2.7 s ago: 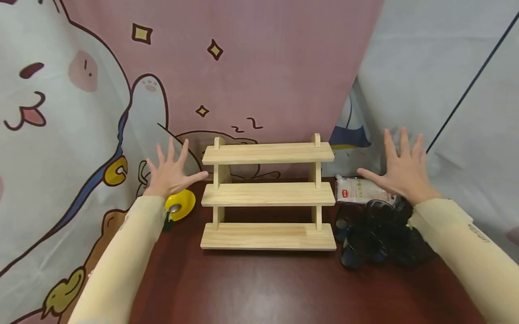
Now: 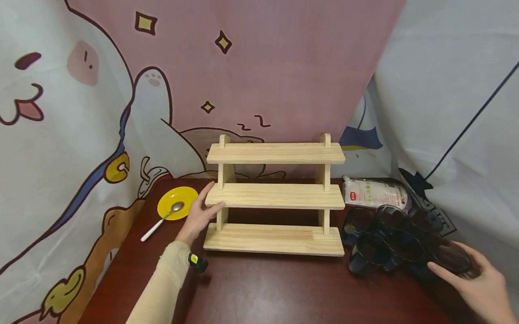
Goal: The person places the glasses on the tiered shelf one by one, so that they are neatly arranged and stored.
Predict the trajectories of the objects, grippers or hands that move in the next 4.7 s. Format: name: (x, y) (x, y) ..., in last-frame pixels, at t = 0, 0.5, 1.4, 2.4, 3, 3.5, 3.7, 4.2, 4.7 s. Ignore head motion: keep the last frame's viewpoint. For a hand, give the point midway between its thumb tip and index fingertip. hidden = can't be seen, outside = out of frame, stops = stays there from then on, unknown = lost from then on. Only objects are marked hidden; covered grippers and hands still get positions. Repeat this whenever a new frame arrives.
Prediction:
purple translucent glass: (444, 259) (462, 263) (425, 214) (308, 166) (275, 141) (266, 138) (263, 136) (257, 134) (257, 134)
right hand: (453, 252) (469, 247) (432, 200) (313, 153) (280, 128) (269, 124) (266, 122) (261, 121) (272, 131)

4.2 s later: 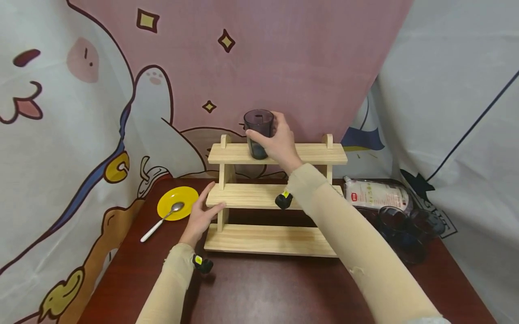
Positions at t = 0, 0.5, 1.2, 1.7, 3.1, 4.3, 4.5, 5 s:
purple translucent glass: (404, 253) (404, 253) (404, 253) (404, 253) (404, 253) (421, 264) (433, 258) (426, 223)
right hand: (263, 121) (275, 131) (322, 157) (364, 177) (412, 246) (423, 254) (434, 247) (427, 211)

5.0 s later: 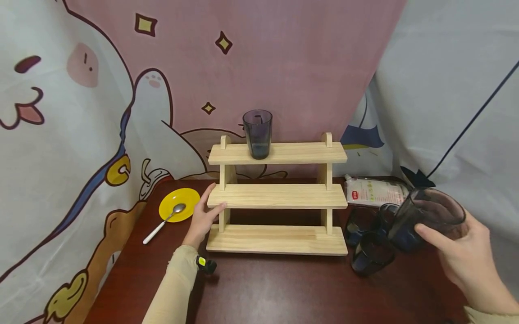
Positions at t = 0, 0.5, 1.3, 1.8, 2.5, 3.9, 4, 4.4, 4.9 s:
purple translucent glass: (426, 220) (380, 182) (321, 137) (308, 134) (303, 133) stops
right hand: (426, 208) (384, 171) (324, 126) (310, 120) (303, 121) (351, 152) (356, 157) (374, 185) (387, 221)

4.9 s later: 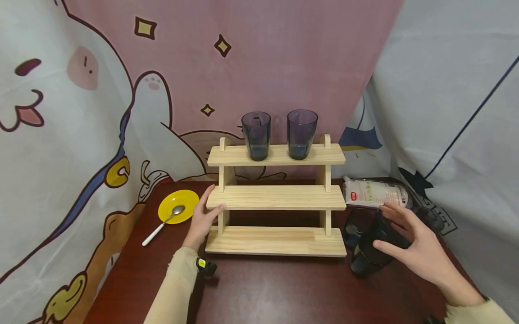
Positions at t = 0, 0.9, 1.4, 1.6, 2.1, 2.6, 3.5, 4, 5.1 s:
smoky gray glass: (371, 256) (371, 256) (372, 257) (372, 258) (375, 262) (378, 266) (354, 224) (315, 201) (268, 185)
right hand: (385, 222) (380, 251) (373, 251) (374, 251) (377, 255) (379, 257) (356, 219) (317, 195) (268, 178)

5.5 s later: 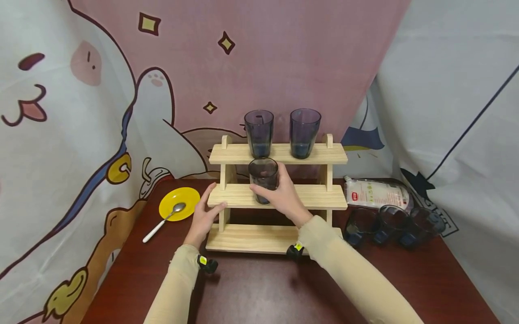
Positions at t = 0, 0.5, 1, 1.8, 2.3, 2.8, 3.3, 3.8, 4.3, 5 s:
smoky gray glass: (423, 228) (423, 228) (423, 228) (423, 228) (423, 228) (423, 228) (423, 228) (425, 229) (428, 230) (436, 233)
right hand: (265, 173) (263, 172) (276, 184) (333, 207) (399, 206) (437, 213) (439, 220) (426, 222) (428, 225) (441, 228)

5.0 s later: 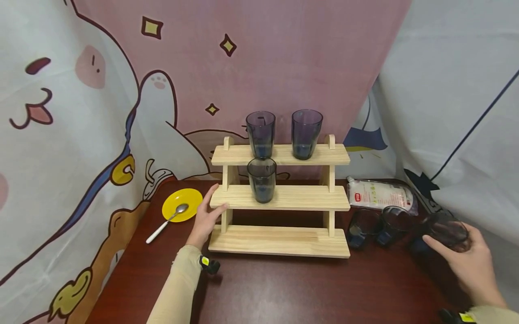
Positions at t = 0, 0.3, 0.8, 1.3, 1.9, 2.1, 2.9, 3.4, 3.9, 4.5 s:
smoky gray glass: (440, 234) (451, 233) (445, 220) (410, 206) (350, 184) (336, 180) (308, 181) stops
right hand: (446, 230) (457, 227) (449, 214) (414, 197) (355, 177) (341, 173) (311, 171) (309, 170) (313, 173) (353, 181)

